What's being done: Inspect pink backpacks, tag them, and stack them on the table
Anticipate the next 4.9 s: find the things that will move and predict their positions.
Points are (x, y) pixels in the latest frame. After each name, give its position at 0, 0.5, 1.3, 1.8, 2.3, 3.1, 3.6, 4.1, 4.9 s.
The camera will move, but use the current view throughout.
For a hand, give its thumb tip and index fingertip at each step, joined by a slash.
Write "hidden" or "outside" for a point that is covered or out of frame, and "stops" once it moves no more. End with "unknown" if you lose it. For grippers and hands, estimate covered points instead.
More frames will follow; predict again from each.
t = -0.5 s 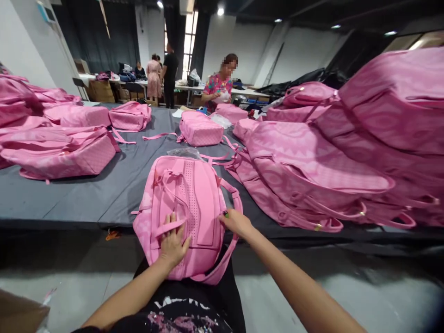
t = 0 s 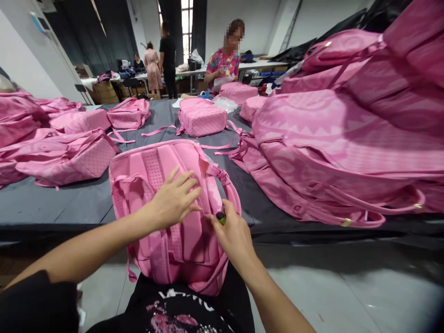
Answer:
pink patterned backpack: (170, 211) (170, 209) (166, 200) (165, 194) (167, 199) (175, 212) (174, 200) (167, 209) (184, 235)
green marker pen with black end: (221, 218) (220, 217) (232, 207) (227, 205) (227, 206) (227, 206) hidden hidden (212, 219)
left hand: (201, 212)/(197, 199) (189, 189)/(179, 175) (200, 204)/(200, 198) (203, 200)/(200, 202) (204, 200)/(201, 201) (206, 204)/(202, 202) (204, 205)/(203, 200) (190, 196)/(188, 189) (191, 201)/(194, 165)
right hand: (210, 214)/(218, 204) (209, 214)/(214, 209) (228, 202)/(224, 202) (215, 200)/(217, 202) stops

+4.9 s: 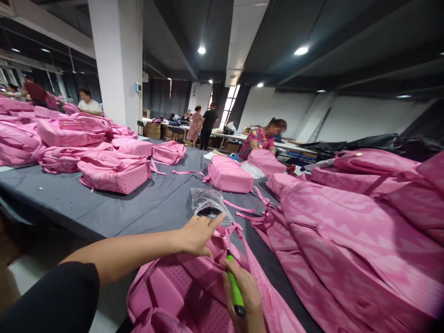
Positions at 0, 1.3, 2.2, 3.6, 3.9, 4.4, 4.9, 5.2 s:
pink patterned backpack: (198, 291) (218, 304) (218, 297) (212, 287) stops
green marker pen with black end: (234, 287) (245, 261) (237, 255) (228, 269) stops
left hand: (212, 254)/(226, 218) (212, 253)/(225, 224) (216, 254)/(235, 230) (216, 249)/(232, 230) stops
right hand: (226, 275)/(225, 264) (225, 264)/(241, 244) (227, 262)/(233, 239) (223, 263)/(218, 261) (223, 264)/(218, 262) (224, 263)/(218, 261) (226, 261)/(220, 264) (225, 261)/(219, 265)

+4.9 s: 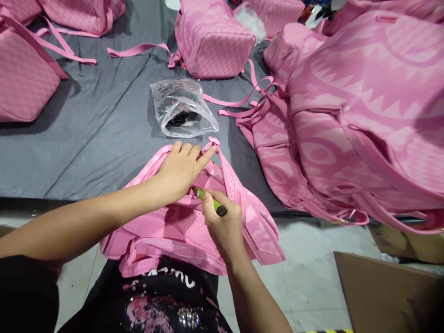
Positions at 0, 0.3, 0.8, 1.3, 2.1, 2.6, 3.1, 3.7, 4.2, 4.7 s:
pink patterned backpack: (189, 217) (189, 217) (194, 219) (198, 223) (207, 230) (209, 231) (210, 228) (203, 228) (205, 227) (204, 223)
green marker pen with black end: (210, 201) (210, 199) (212, 199) (209, 203) (197, 209) (192, 209) (191, 205) (170, 138) (179, 146) (199, 184)
left hand: (192, 170)/(213, 146) (192, 172)/(212, 147) (193, 173)/(213, 147) (186, 174)/(212, 146) (158, 184)/(191, 147) (162, 181)/(190, 148) (160, 175)/(188, 151) (155, 180)/(164, 146) (156, 176)/(170, 144) (155, 174)/(173, 141)
right hand: (205, 193)/(197, 194) (205, 193)/(197, 196) (204, 192)/(196, 192) (205, 196)/(196, 191) (191, 204)/(179, 200) (186, 205)/(176, 199) (186, 203)/(178, 195) (170, 164)/(163, 138) (176, 173)/(173, 141) (187, 191)/(188, 171)

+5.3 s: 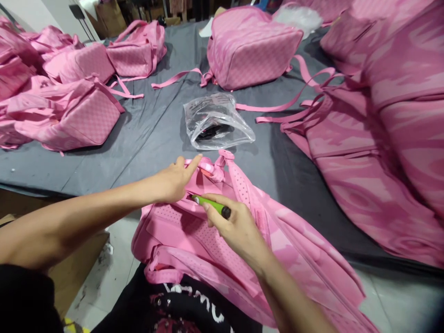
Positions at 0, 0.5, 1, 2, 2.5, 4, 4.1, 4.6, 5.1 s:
pink patterned backpack: (232, 248) (230, 239) (233, 239) (233, 236) (233, 238) (204, 225) (201, 213) (207, 187) (208, 186)
green marker pen with black end: (210, 205) (202, 205) (208, 208) (204, 204) (207, 209) hidden (246, 137) (238, 130) (244, 131)
left hand: (181, 188)/(200, 156) (182, 189)/(200, 155) (182, 188)/(200, 155) (180, 183)/(200, 156) (181, 183)/(199, 156) (173, 191)/(200, 159) (174, 193)/(200, 159) (182, 202)/(204, 161) (178, 203)/(204, 161)
right hand: (205, 203)/(196, 196) (199, 209)/(192, 196) (200, 206)/(194, 194) (195, 206)/(189, 192) (196, 207)/(191, 193) (237, 140)/(226, 139) (227, 135)/(218, 133) (216, 128)/(208, 122) unknown

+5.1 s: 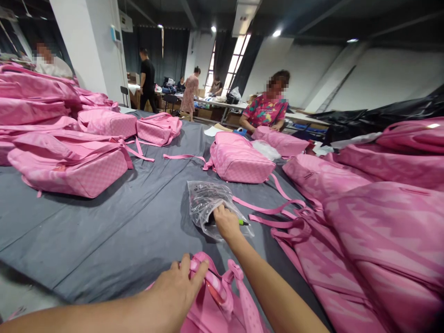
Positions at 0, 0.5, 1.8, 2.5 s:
pink patterned backpack: (208, 310) (210, 327) outside outside
green marker pen with black end: (242, 231) (246, 234) outside outside
small black tag: hidden (216, 218) (235, 329) hidden
left hand: outside/(205, 262) (164, 318)/(204, 262) (182, 330)/(182, 283) outside/(164, 276)

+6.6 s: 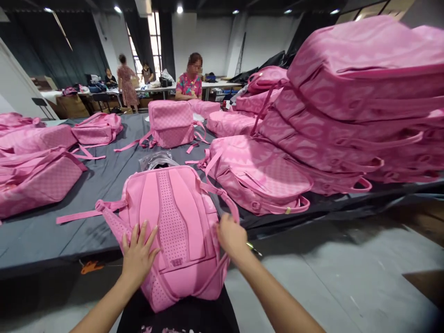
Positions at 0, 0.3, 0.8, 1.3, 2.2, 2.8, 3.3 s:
pink patterned backpack: (173, 231) (168, 231) (158, 240) (160, 236) (158, 218) (159, 213) (162, 210)
green marker pen with black end: hidden hidden hidden hidden (203, 235) (200, 231) (197, 198)
left hand: (155, 246)/(157, 228) (189, 222)/(190, 212) (184, 214)/(173, 205) (181, 220)/(177, 210) (182, 215)/(180, 209) (189, 240)/(188, 238) (184, 211)/(179, 208)

